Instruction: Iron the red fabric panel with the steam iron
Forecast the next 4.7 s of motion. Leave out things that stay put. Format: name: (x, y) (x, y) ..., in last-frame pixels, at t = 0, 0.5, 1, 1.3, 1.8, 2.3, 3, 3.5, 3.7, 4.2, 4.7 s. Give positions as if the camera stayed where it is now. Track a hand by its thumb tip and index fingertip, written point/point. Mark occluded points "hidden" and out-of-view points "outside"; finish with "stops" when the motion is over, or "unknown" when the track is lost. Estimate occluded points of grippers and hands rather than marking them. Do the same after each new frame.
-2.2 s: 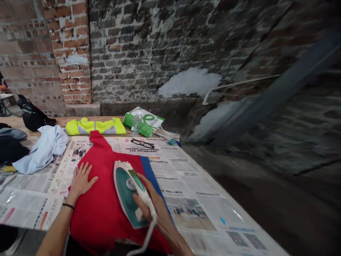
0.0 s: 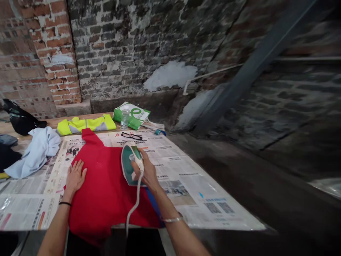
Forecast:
green and white steam iron: (132, 165) (138, 204) (102, 194) (86, 167) (100, 197) (116, 199) (141, 201) (124, 154) (128, 169) (130, 167) (130, 186)
left hand: (84, 169)/(84, 162) (83, 167)/(84, 162) (71, 173)/(70, 167) (77, 188)/(78, 180) (75, 187)/(67, 174) (66, 182)/(69, 174) (79, 184)/(75, 172) (94, 189)/(88, 176) stops
right hand: (133, 164)/(136, 150) (151, 201)/(140, 183) (105, 195)/(101, 175) (88, 164)/(91, 152) (103, 197)/(98, 178) unknown

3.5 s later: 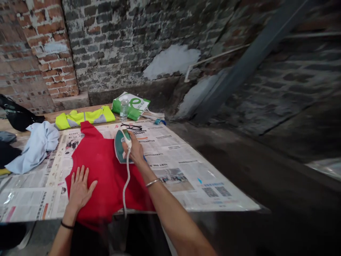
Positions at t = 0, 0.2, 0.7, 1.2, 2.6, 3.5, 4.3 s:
green and white steam iron: (123, 146) (127, 160) (130, 158) (130, 176) (89, 164) (131, 188) (138, 177)
left hand: (95, 181)/(88, 169) (95, 182)/(88, 169) (96, 182)/(89, 169) (96, 182)/(89, 170) (70, 175)/(66, 166) (78, 176)/(79, 167) (88, 179)/(88, 173)
right hand: (125, 143)/(129, 132) (129, 157)/(131, 145) (133, 155)/(137, 143) (134, 176)/(134, 161) (90, 163)/(88, 149) (139, 189)/(131, 171) (142, 176)/(146, 161)

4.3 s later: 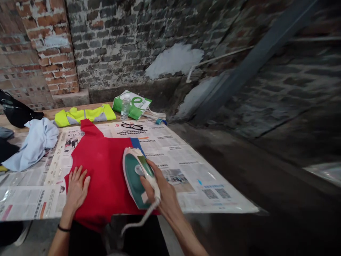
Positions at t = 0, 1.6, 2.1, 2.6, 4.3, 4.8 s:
green and white steam iron: (139, 177) (89, 160) (136, 197) hidden (126, 160) (128, 148)
left hand: (88, 178)/(88, 171) (72, 173)/(69, 163) (63, 175)/(64, 165) (57, 176)/(60, 166) (91, 179)/(86, 168) (91, 179)/(86, 167)
right hand: (143, 176)/(147, 161) (89, 160)/(88, 145) (150, 196)/(133, 179) unknown

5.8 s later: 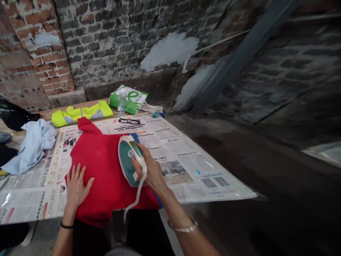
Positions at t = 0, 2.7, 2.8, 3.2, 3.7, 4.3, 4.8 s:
green and white steam iron: (131, 160) hidden hidden hidden hidden (127, 198) (130, 196)
left hand: (90, 178)/(84, 167) (97, 185)/(88, 173) (97, 185)/(88, 173) (97, 186)/(88, 174) (83, 177)/(78, 166) (68, 174)/(69, 165) (44, 188)/(47, 176)

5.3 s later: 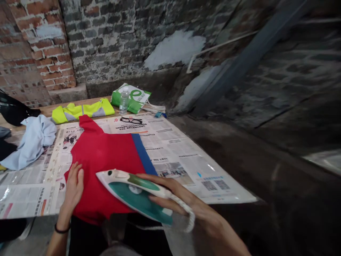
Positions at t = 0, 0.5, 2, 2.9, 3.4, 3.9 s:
green and white steam iron: (135, 194) (126, 148) (131, 139) (131, 139) (125, 138) (121, 150)
red fabric panel with blue hem: (107, 160) (107, 160) (100, 162) (104, 146) stops
left hand: (80, 171)/(81, 165) (103, 153)/(100, 144) (81, 127)/(80, 126) unknown
right hand: (148, 196)/(133, 177) (130, 145)/(130, 133) (127, 122)/(125, 123) (159, 156)/(153, 152) (130, 128)/(129, 123) (120, 140)/(121, 139)

